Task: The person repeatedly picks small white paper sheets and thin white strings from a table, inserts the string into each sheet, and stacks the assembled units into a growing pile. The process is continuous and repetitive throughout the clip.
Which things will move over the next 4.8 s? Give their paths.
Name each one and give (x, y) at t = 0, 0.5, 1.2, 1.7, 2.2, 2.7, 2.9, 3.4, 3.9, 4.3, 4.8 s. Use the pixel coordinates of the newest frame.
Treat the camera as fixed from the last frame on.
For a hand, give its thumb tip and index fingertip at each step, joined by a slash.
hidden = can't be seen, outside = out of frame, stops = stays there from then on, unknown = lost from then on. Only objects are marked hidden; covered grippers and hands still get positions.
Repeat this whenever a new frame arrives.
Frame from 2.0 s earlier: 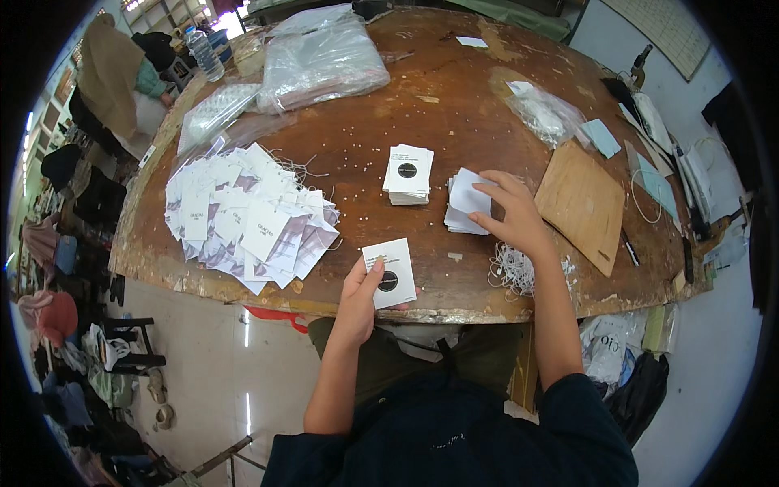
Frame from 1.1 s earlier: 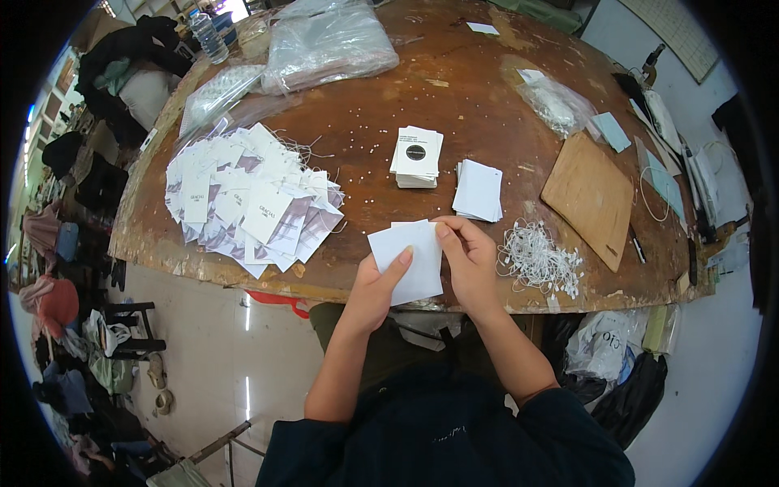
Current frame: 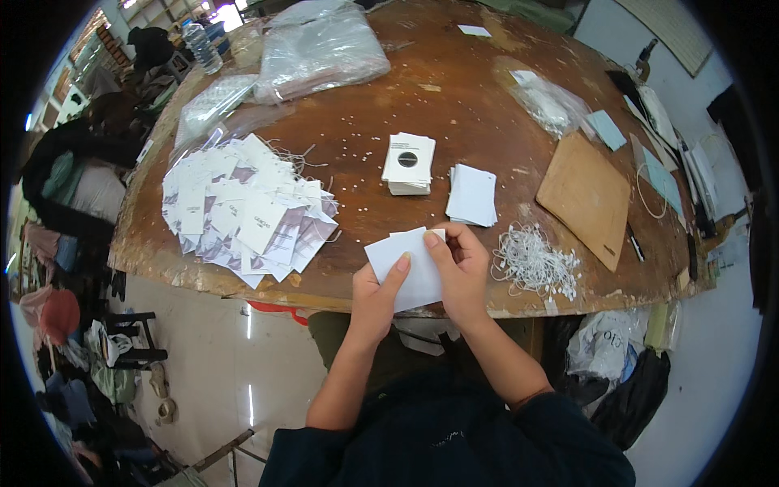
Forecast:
white printed tag card: (421, 256) (407, 259) (448, 283) (438, 296) (434, 304) (394, 276) (379, 271) (358, 271) (359, 261) (350, 262) (268, 228)
thin white paper sheet: (404, 268) (386, 265) (419, 292) (418, 302) (418, 308) (374, 285) (365, 277) (346, 280) (350, 271) (373, 291) hidden
white tag string: hidden hidden (477, 234) (445, 254) (415, 270) (469, 210) (385, 248) (359, 247) (376, 279) (382, 247) hidden
right hand: (427, 238)/(428, 234) (517, 240)/(522, 222) (476, 238)/(475, 240) (438, 263)/(443, 258) (413, 263)/(410, 251) (480, 176)/(477, 189) (384, 253)/(385, 246) (361, 249)/(365, 251) (366, 246)/(370, 250) (370, 238)/(379, 247) (421, 189)/(428, 147)

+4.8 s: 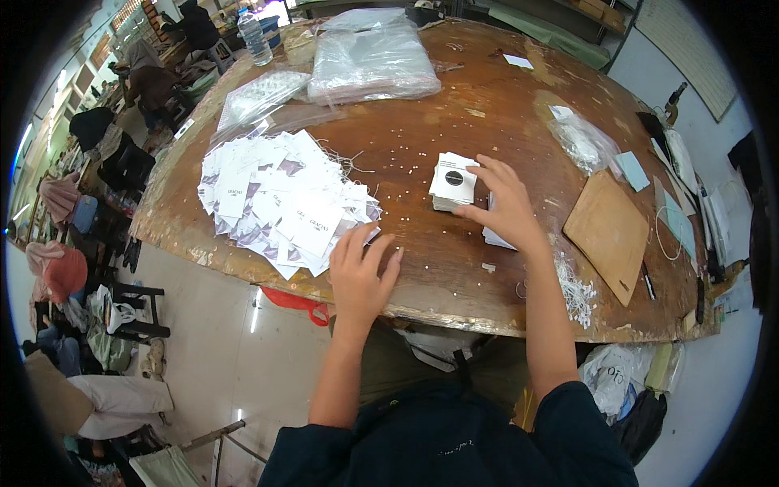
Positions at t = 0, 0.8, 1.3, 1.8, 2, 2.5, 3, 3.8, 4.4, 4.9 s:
white printed tag card: (454, 179) (433, 230) (433, 272) (424, 267) (422, 266) (427, 265) (415, 265) (454, 264) stops
thin white paper sheet: hidden hidden (509, 218) (509, 218) (507, 216) (472, 259) (448, 273) (441, 274) stops
left hand: (395, 254)/(388, 238) (401, 253)/(408, 236) (429, 264)/(435, 255) (419, 259)/(426, 248) (418, 258)/(425, 248) (423, 255)/(424, 240) (405, 250)/(422, 237) (432, 263)/(443, 256) stops
right hand: (462, 208)/(472, 169) (444, 267)/(444, 221) (478, 476)/(450, 473) (529, 240)/(542, 201) (503, 243)/(513, 211) (489, 290)/(488, 253) (458, 305)/(460, 260) (469, 249)/(462, 249) stops

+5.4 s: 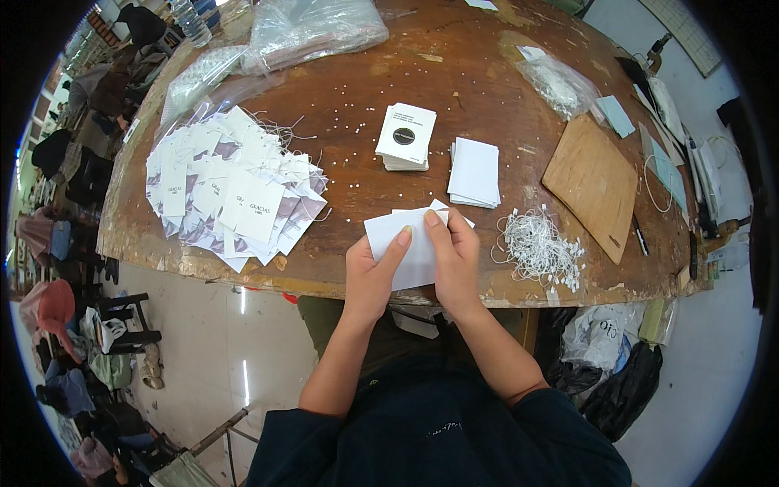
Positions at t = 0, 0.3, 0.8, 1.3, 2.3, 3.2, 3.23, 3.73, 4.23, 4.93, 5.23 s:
white printed tag card: (414, 236) (414, 237) (403, 233) (409, 250) (435, 214) (427, 217) (427, 217) (426, 221) (406, 244) (395, 240) (387, 244)
thin white paper sheet: (400, 250) (399, 249) (377, 241) (387, 255) (409, 220) (413, 227) (414, 227) (405, 231) (391, 258) (395, 257) (411, 287)
white tag string: hidden hidden hidden (499, 241) (503, 196) (451, 205) (451, 204) (455, 202) (420, 228) (420, 233) (427, 226)
left hand: (405, 232)/(410, 224) (404, 232)/(409, 224) (382, 226)/(384, 221) (393, 242)/(390, 243) (416, 207)/(415, 207) (420, 214)/(421, 214) (421, 215)/(421, 215) (411, 216)/(410, 214) (402, 241)/(401, 237) (397, 255)/(401, 242) (392, 267)/(407, 257)
right hand: (430, 215)/(421, 229) (428, 215)/(419, 229) (481, 240)/(487, 221) (511, 240)/(509, 222) (508, 191)/(508, 181) (448, 209)/(453, 203) (448, 208)/(453, 203) (467, 194)/(459, 200) (422, 232)/(423, 230) (416, 233)/(411, 232) (425, 217)/(427, 228)

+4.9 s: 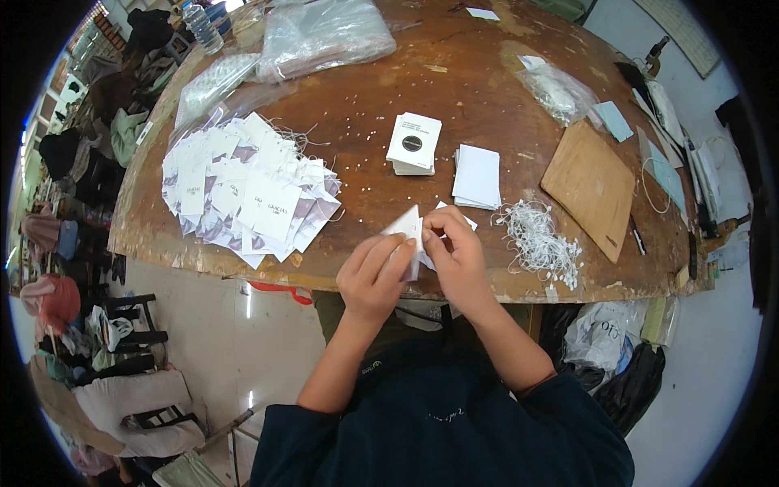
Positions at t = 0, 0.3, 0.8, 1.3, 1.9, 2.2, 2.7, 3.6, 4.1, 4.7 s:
white printed tag card: (404, 237) (396, 242) (333, 222) (278, 206) stops
thin white paper sheet: (404, 253) (419, 281) hidden hidden hidden hidden hidden hidden hidden hidden
thin white paper sheet: (448, 224) (448, 224) (440, 241) (389, 220) (367, 217) (358, 223) (388, 222) (412, 223) (411, 228) (420, 233)
white printed tag card: (414, 140) (414, 140) (414, 140) (414, 141) (417, 135) (413, 157) (419, 231) (430, 220) (433, 222) (439, 228)
left hand: (406, 251)/(410, 239) (401, 263)/(415, 253) (398, 237)/(383, 210) (390, 227)/(388, 218) (363, 221)/(367, 207) (351, 223)/(352, 206) (388, 221)/(383, 206) (399, 230)/(395, 220) (410, 220)/(412, 214) (417, 232)/(416, 223)
right hand: (424, 231)/(419, 230) (432, 218)/(434, 228) (443, 253)/(468, 214) (422, 175)/(437, 133) (421, 164)/(429, 124) (421, 193)/(422, 136) (417, 254)/(429, 184) (433, 207)/(428, 205) (439, 211)/(432, 213) (450, 217)/(446, 213)

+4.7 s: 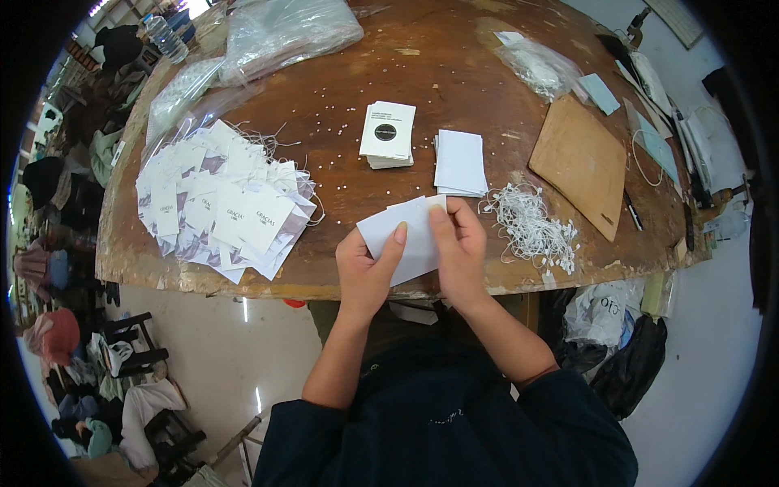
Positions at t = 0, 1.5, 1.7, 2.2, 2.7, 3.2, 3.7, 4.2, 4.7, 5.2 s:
thin white paper sheet: (397, 241) (390, 250) (393, 250) (390, 248) (389, 267) hidden hidden hidden hidden hidden
white printed tag card: (422, 224) (418, 233) (419, 234) (404, 231) (355, 230) (276, 222) (276, 225) stops
white tag string: hidden (521, 206) (474, 215) (415, 217) (387, 227) hidden hidden hidden hidden hidden
white printed tag card: (387, 129) (387, 129) (387, 129) (387, 129) (387, 129) (387, 129) (386, 129) (370, 210) (378, 235) (376, 235)
left hand: (399, 230)/(397, 220) (390, 237)/(391, 228) (392, 236)/(391, 229) (394, 241)/(388, 228) (372, 256)/(381, 242) (251, 200)/(232, 183) (333, 199)/(315, 179) (344, 206)/(360, 187) (365, 221)/(380, 210) (359, 221)/(373, 208)
right hand: (434, 211)/(428, 207) (562, 173)/(551, 169) (555, 189)/(554, 183) (420, 225)/(423, 226) (388, 221)/(389, 228) (412, 174)/(423, 160) (387, 164)/(392, 116) (392, 248)/(374, 180) (457, 191)/(462, 147) (459, 196)/(462, 154)

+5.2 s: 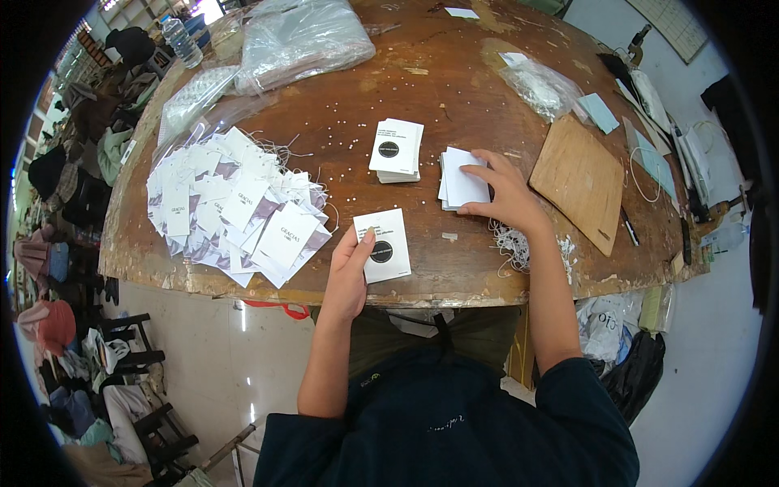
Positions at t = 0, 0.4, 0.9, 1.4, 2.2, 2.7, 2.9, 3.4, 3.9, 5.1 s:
white printed tag card: (382, 246) (381, 246) (379, 243) (381, 220) (405, 231) (405, 231) (405, 231) (403, 232) (402, 238) (419, 251)
thin white paper sheet: (466, 177) (465, 176) (472, 159) (389, 253) (395, 246) (396, 248) (394, 248) (393, 247) (389, 250) (394, 263)
left hand: (366, 232)/(380, 221) (366, 232)/(379, 220) (360, 228)/(379, 218) (383, 234)/(391, 219) (392, 234)/(401, 224) (392, 235)/(399, 224) (391, 235)/(398, 223) (394, 236)/(395, 224) (382, 241)/(383, 229) (394, 254)/(397, 238)
right hand: (462, 212)/(466, 172) (461, 210)/(468, 172) (470, 193)/(478, 155) (400, 285)/(393, 204) (417, 210)/(408, 214) (414, 209)/(406, 218) (414, 208)/(405, 218) (411, 210)/(403, 217) (509, 218)/(506, 205) (558, 173)/(549, 172)

